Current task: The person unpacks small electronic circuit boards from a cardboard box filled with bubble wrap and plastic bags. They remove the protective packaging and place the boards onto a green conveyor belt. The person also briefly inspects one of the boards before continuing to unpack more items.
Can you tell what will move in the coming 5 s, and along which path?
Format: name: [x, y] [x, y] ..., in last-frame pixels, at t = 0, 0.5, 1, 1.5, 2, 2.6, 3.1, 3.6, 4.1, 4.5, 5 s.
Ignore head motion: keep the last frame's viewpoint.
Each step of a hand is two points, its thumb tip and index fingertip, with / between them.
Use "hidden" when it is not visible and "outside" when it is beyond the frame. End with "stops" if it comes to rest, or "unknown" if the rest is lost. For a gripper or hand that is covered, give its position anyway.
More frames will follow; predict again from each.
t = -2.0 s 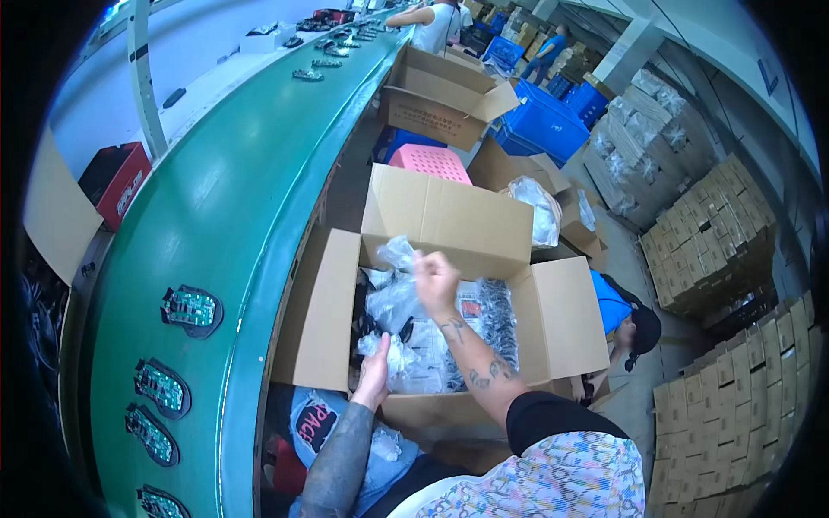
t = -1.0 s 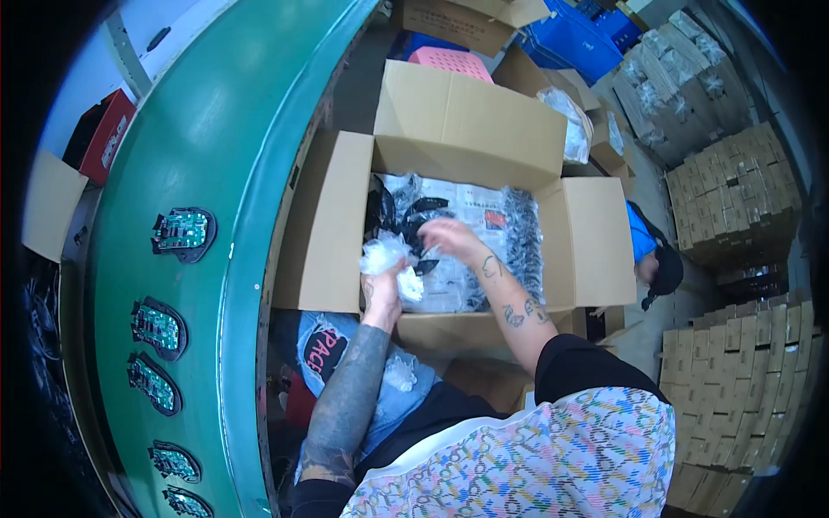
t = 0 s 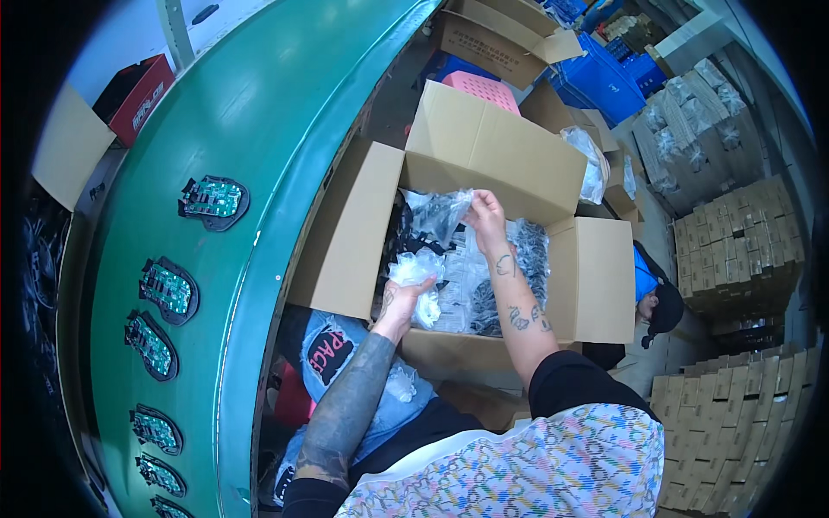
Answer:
crumpled wad of clear plastic bags: [417, 277] [418, 284] [437, 297] [422, 294] [419, 297] [409, 275] [405, 288] [435, 324] [420, 323] [409, 322] [395, 321]
small clear plastic bag: [443, 214] [433, 247] [419, 260] hidden hidden hidden hidden hidden hidden hidden hidden
small clear plastic bag: hidden [422, 211] [426, 212] [458, 200] [445, 250] [470, 258] hidden hidden hidden hidden hidden
left hand: [434, 278]/[427, 266] [432, 280]/[429, 273] [439, 294]/[430, 291] [429, 299]/[425, 294] [423, 291]/[412, 287] [425, 273]/[428, 268] [403, 281]/[421, 277] [464, 327]/[461, 303] [408, 283]/[413, 296] [393, 292]/[409, 285] [379, 282]/[391, 284]
right hand: [471, 195]/[468, 195] [454, 223]/[447, 226] [440, 198]/[445, 203] [472, 208]/[473, 207] [458, 259]/[469, 257] [473, 273]/[484, 270] [414, 299]/[420, 282] [443, 281]/[430, 274] [413, 318]/[417, 285] [395, 321]/[382, 307] [399, 301]/[398, 284]

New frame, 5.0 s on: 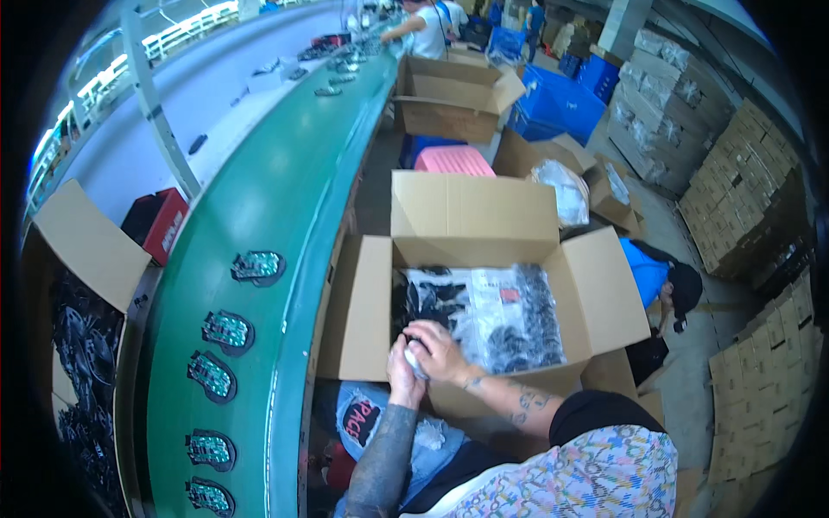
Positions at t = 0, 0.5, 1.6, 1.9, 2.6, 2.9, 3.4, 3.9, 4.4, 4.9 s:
crumpled wad of clear plastic bags: [414, 361] [412, 370] [413, 378] [413, 378] [409, 383] [409, 383] [411, 385] [403, 387] [409, 385] [394, 371]
bunch of clear sleeves for black parts: [505, 346] [507, 355] [478, 360] [487, 346] [470, 345] [462, 332] [448, 302] [404, 279] [402, 297] [407, 358]
left hand: [396, 334]/[406, 334] [404, 342]/[408, 353] [406, 350]/[411, 360] [406, 351]/[411, 361] [402, 355]/[407, 365] [400, 356]/[405, 364] [403, 359]/[409, 367] [403, 363]/[407, 366] [408, 358]/[416, 358] [406, 371]/[400, 359]
right hand: [412, 343]/[409, 330] [523, 375]/[498, 337] [493, 372]/[478, 348] [506, 313]/[510, 321] [483, 336]/[494, 332] [473, 322]/[481, 329] [454, 284]/[458, 284] [423, 267]/[428, 271] [441, 288]/[439, 296] [411, 384]/[406, 379]

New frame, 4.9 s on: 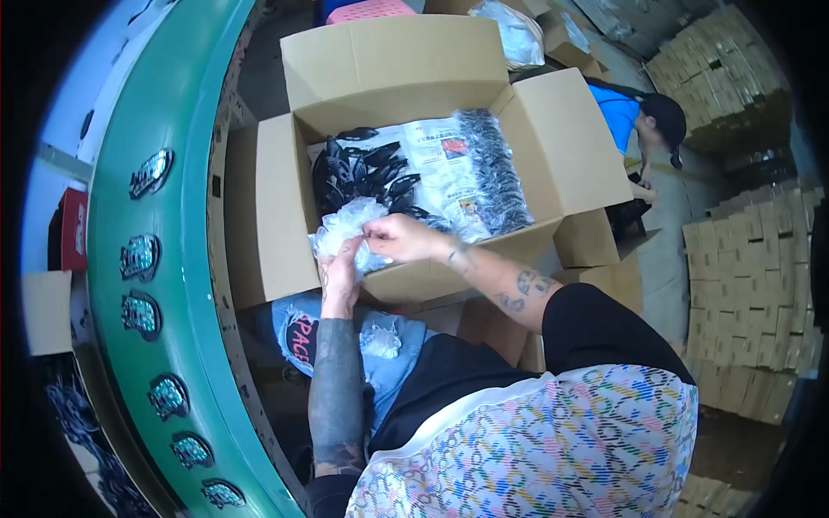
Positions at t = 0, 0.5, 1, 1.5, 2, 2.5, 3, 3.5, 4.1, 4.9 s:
crumpled wad of clear plastic bags: [345, 238] [342, 229] [342, 235] [372, 234] [372, 235] [385, 225] [349, 226] [367, 226] [360, 247] [362, 259]
bunch of clear sleeves for black parts: [425, 221] [433, 231] [422, 226] [380, 148] [358, 196] hidden hidden hidden hidden hidden
small clear plastic bag: hidden hidden hidden [430, 241] [439, 240] [446, 238] [419, 201] [368, 169] hidden hidden
bunch of clear sleeves for black parts: [481, 132] [481, 132] [481, 132] [481, 132] [481, 132] [481, 132] [481, 132] [481, 132] [481, 132] [460, 133]
left hand: [356, 234]/[349, 222] [346, 221]/[346, 213] [343, 225]/[345, 219] [372, 222]/[369, 217] [378, 218]/[384, 216] [384, 234]/[375, 233] [359, 221]/[359, 216] [372, 227]/[370, 218] [314, 229]/[357, 224] [317, 244]/[353, 238]
right hand: [367, 248]/[362, 243] [446, 208]/[452, 215] [440, 197]/[443, 196] [404, 123]/[402, 121] [389, 231]/[381, 227] [473, 237]/[464, 236] [430, 192]/[432, 198] [397, 172]/[391, 172] [443, 133]/[450, 116] [465, 117]/[471, 105]

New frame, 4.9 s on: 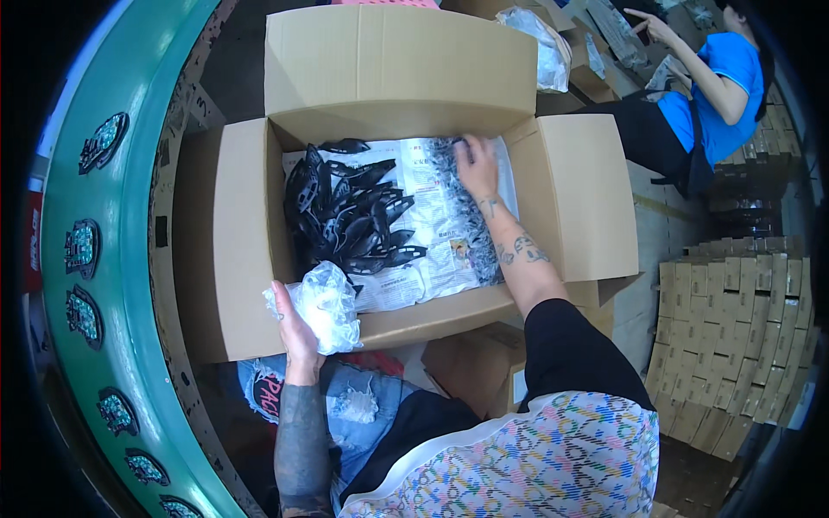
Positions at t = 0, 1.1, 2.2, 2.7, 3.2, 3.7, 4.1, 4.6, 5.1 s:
crumpled wad of clear plastic bags: [321, 307] [329, 303] [356, 278] [372, 282] [379, 289] [351, 278] [405, 288] [406, 293] [408, 294]
bunch of clear sleeves for black parts: [449, 163] [434, 164] [318, 222] [310, 241] [339, 190] [298, 311] hidden hidden hidden
small clear plastic bag: hidden hidden hidden hidden hidden [343, 178] [343, 178] [354, 179] [354, 191]
left hand: [271, 283]/[313, 278] [279, 283]/[322, 278] [307, 262]/[341, 256] [329, 261]/[350, 244] [349, 264]/[366, 252] [346, 274]/[365, 247] [409, 285]/[401, 273] stops
right hand: [460, 147]/[469, 134] [454, 132]/[465, 137] [365, 145]/[379, 145] [363, 134]/[379, 141] [410, 91]/[412, 106] [363, 245]/[368, 246] [402, 177]/[409, 173] [392, 157]/[397, 155] [373, 165]/[379, 170]

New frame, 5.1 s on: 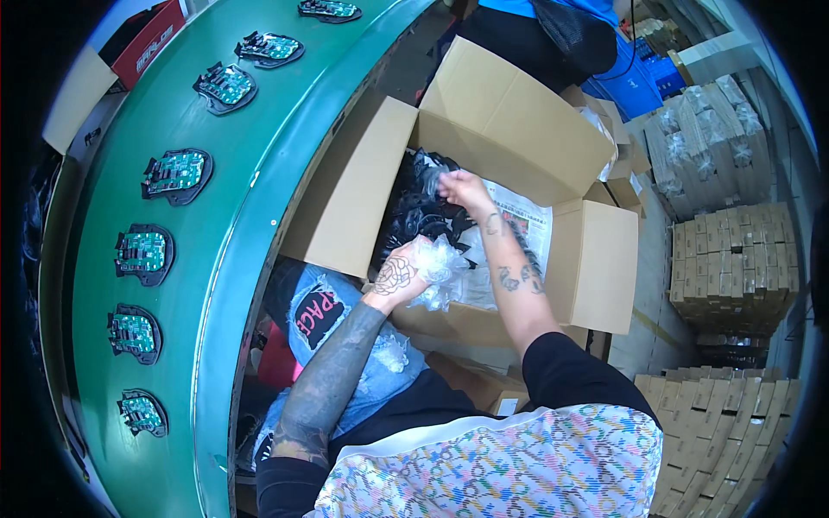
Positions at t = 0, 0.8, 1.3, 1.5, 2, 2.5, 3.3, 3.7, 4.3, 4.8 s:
crumpled wad of clear plastic bags: [437, 269] [438, 269] [446, 291] [443, 299] [436, 290] [428, 267] [411, 271] [411, 271] [419, 271] [426, 270]
small clear plastic bag: [433, 179] [463, 198] [441, 208] [438, 208] [453, 201] [451, 227] hidden hidden hidden hidden
bunch of clear sleeves for black parts: [514, 240] [514, 240] [514, 240] [514, 240] [514, 240] [514, 240] [494, 242] [495, 236] [448, 210] [451, 185]
left hand: [441, 266]/[434, 255] [443, 265]/[436, 249] [446, 293]/[451, 276] [445, 322]/[437, 285] [430, 293]/[433, 274] [435, 265]/[419, 223] [410, 280]/[410, 272] [411, 276]/[408, 268] [420, 275]/[422, 266] [423, 274]/[423, 266]
right hand: [439, 176]/[439, 182] [506, 175]/[484, 176] [443, 193]/[450, 184] [442, 198]/[450, 196] [465, 191]/[467, 190] [451, 237]/[453, 234] [508, 221]/[509, 221] [508, 213]/[510, 218] [476, 188]/[479, 192] [483, 177]/[486, 184]

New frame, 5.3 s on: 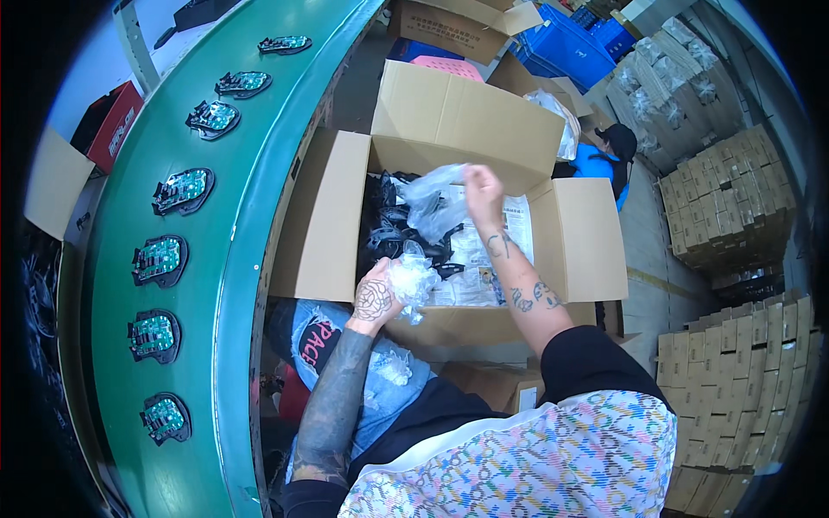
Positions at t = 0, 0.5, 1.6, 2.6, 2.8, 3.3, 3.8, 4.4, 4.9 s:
bunch of clear sleeves for black parts: [434, 201] [450, 208] [430, 216] [415, 216] [418, 215] [438, 207] [467, 218] [466, 226] [429, 246]
right hand: [459, 174]/[458, 178] [490, 177]/[485, 180] [450, 192]/[450, 193] [422, 220]/[451, 223] [410, 232]/[438, 236] [446, 192]/[443, 195] [489, 185]/[481, 189] [483, 201]/[483, 204] [436, 230]/[436, 230]

